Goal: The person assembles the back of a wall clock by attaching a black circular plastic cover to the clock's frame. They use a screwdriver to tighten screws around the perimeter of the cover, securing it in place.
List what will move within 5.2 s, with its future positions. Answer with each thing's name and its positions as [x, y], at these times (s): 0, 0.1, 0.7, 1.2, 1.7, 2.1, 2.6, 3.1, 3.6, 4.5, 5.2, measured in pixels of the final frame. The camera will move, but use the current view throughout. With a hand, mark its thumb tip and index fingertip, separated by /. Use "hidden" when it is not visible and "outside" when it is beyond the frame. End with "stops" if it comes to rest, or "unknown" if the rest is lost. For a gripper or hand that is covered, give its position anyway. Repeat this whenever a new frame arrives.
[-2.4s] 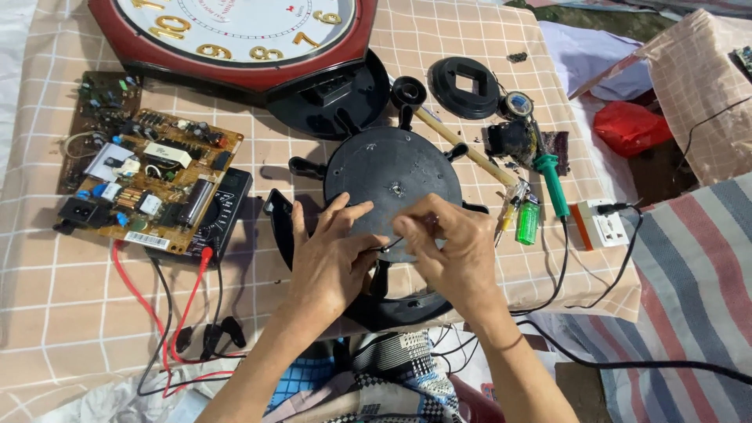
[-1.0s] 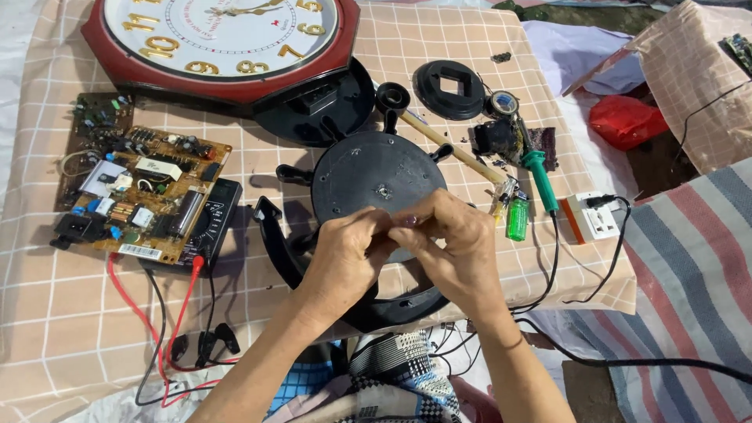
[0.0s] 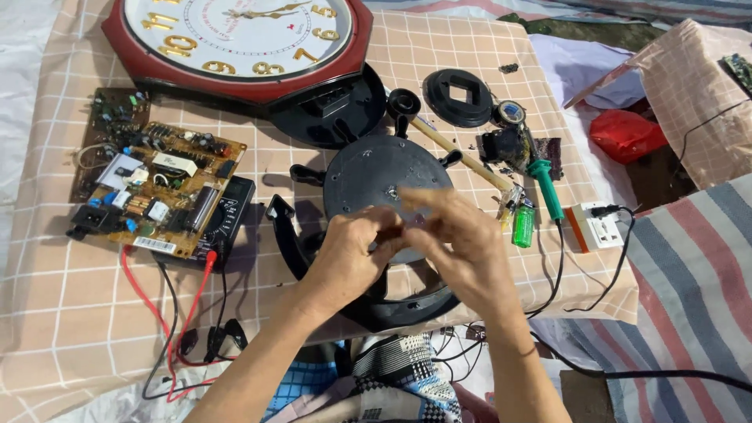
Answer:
black circular plastic cover: [390, 194] [390, 194] [390, 194] [396, 195] [402, 191] [394, 169] [365, 139] [393, 230] [386, 273] [354, 299] [387, 242]
small red-handled screwdriver: [414, 222] [415, 224] [504, 225] [477, 227] [498, 229] [510, 265] [521, 254] [506, 261] [486, 271] [466, 277] [494, 267]
left hand: [412, 242]/[412, 234] [409, 244]/[422, 230] [358, 234]/[343, 200] [364, 215]/[321, 181] [359, 199]/[309, 173] [336, 190]/[327, 151] [284, 170]/[287, 125] [314, 218]/[323, 176] [311, 232]/[329, 204] [289, 251]/[301, 222] [312, 253]/[314, 224]
right hand: [400, 231]/[400, 216] [399, 225]/[405, 224] [529, 204]/[518, 197] [458, 219]/[458, 203] [465, 213]/[470, 196] [500, 206]/[493, 187] [515, 206]/[500, 198] [497, 225]/[471, 212] [464, 242]/[453, 230] [432, 269]/[425, 271] [466, 243]/[470, 255]

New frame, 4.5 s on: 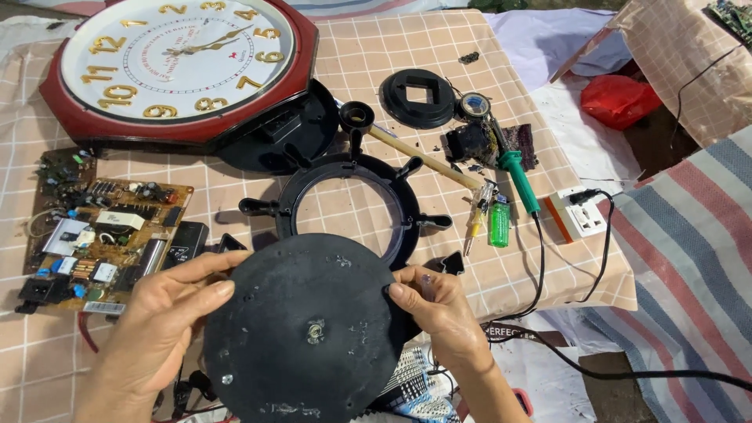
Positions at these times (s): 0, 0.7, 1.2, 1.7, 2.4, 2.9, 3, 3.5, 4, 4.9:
black circular plastic cover: [309, 330] [342, 263] [348, 213] [351, 206] [354, 211] [352, 218] [348, 217] [349, 200] [367, 196] [383, 194]
small red-handled screwdriver: [428, 289] [458, 273] [475, 241] [455, 215] [460, 217] [475, 238] [479, 237] [459, 248] [456, 246] [476, 239]
left hand: [232, 291]/[247, 257] [262, 287]/[265, 255] [258, 211]/[265, 192] [280, 205]/[280, 187] [283, 204]/[281, 189] [275, 213]/[276, 205] [269, 213]/[274, 205] [267, 205]/[271, 193] [277, 189]/[285, 176] [300, 185]/[300, 176]
right hand: [390, 286]/[385, 288] [426, 252]/[432, 264] [439, 209]/[443, 222] [421, 208]/[425, 192] [428, 210]/[429, 201] [446, 203]/[435, 198] [453, 203]/[439, 199] [462, 193]/[433, 203] [448, 195]/[438, 208] [468, 194]/[452, 204]

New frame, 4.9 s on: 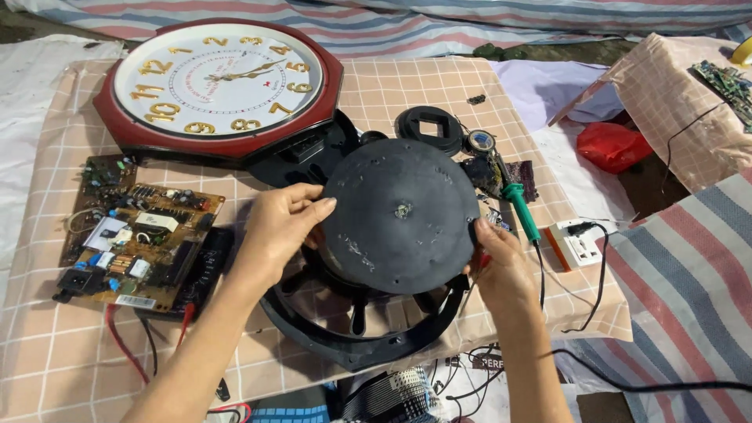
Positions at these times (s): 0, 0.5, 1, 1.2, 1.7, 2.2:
black circular plastic cover: [401, 214] [375, 198] [370, 219] [375, 219] [372, 228] [369, 229]
small red-handled screwdriver: [483, 261] [470, 253] [474, 249] [474, 238] [458, 237] [453, 234]
left hand: [327, 200]/[326, 193] [323, 233]/[321, 236] [317, 238]/[310, 242] [318, 245]/[310, 251] [329, 246]/[320, 247] [325, 250]/[313, 240]
right hand: [477, 218]/[461, 228] [456, 209]/[441, 209] [435, 229]/[429, 211] [446, 231]/[448, 209] [435, 236]/[437, 214] [430, 235]/[433, 214]

